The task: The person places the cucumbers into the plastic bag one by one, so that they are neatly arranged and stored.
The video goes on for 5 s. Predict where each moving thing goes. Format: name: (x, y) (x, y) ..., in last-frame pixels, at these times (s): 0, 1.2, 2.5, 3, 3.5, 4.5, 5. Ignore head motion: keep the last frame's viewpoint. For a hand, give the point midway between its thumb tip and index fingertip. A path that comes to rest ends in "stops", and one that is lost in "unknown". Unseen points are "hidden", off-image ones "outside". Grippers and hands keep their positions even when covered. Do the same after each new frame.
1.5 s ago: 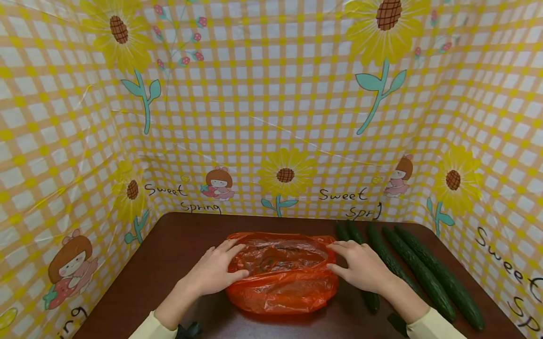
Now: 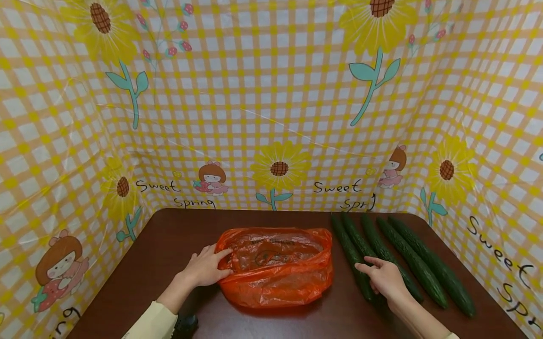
small dark green cucumber: (352, 254) (353, 258) (353, 256) (352, 252) (348, 241) (320, 235) (301, 236)
right hand: (373, 260) (369, 268) (370, 264) (371, 257) (369, 248) (347, 239) (333, 238)

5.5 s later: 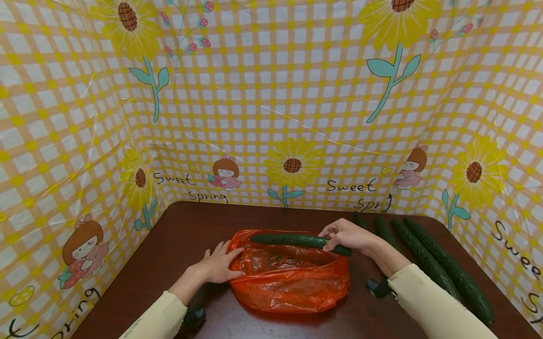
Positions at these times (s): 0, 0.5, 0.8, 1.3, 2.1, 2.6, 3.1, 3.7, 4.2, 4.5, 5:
small dark green cucumber: (301, 241) (292, 240) stops
right hand: (333, 242) (323, 240) (321, 239) (321, 239) (325, 242) (323, 241) (323, 238) (324, 237) (334, 237) (342, 238) (359, 238)

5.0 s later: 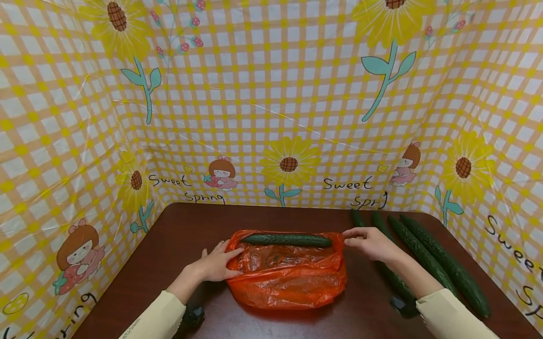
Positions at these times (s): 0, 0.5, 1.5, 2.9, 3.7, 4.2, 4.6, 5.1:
right hand: (357, 236) (371, 238) (391, 245) (399, 259) (398, 262) (396, 261) stops

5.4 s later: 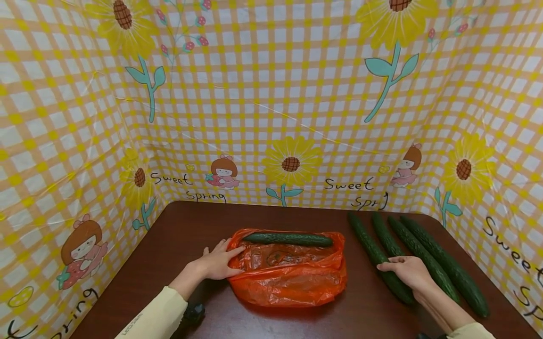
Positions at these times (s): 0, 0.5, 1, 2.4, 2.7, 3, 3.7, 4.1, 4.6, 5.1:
long dark green cucumber: (378, 257) (379, 253) (375, 250) (326, 243) (316, 243) (305, 245) (293, 246) (290, 245) stops
right hand: (392, 261) (393, 257) (388, 252) (350, 246) (341, 245) (335, 249) (329, 246) (320, 249) (315, 247) (316, 246)

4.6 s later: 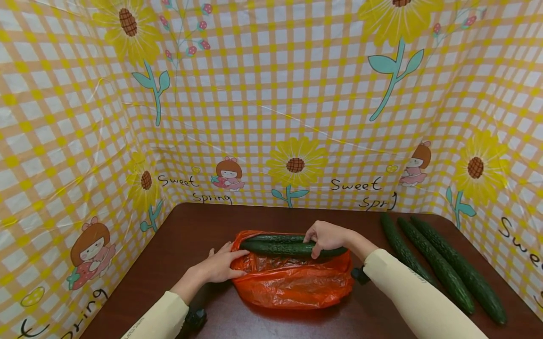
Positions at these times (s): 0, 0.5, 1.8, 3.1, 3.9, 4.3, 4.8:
right hand: (321, 249) (321, 247) (341, 245) (345, 243) (371, 242) (391, 248) (409, 253)

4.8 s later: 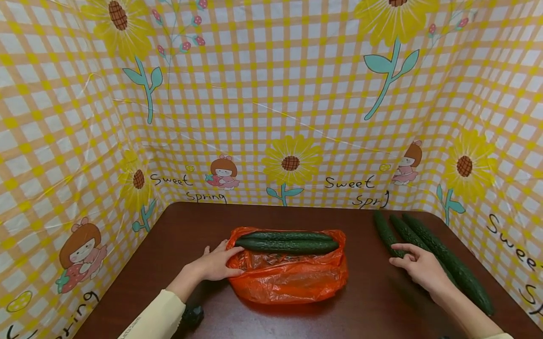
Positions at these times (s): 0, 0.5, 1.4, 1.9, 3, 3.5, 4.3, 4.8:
right hand: (402, 250) (421, 257) (424, 270) (418, 267) (413, 262) stops

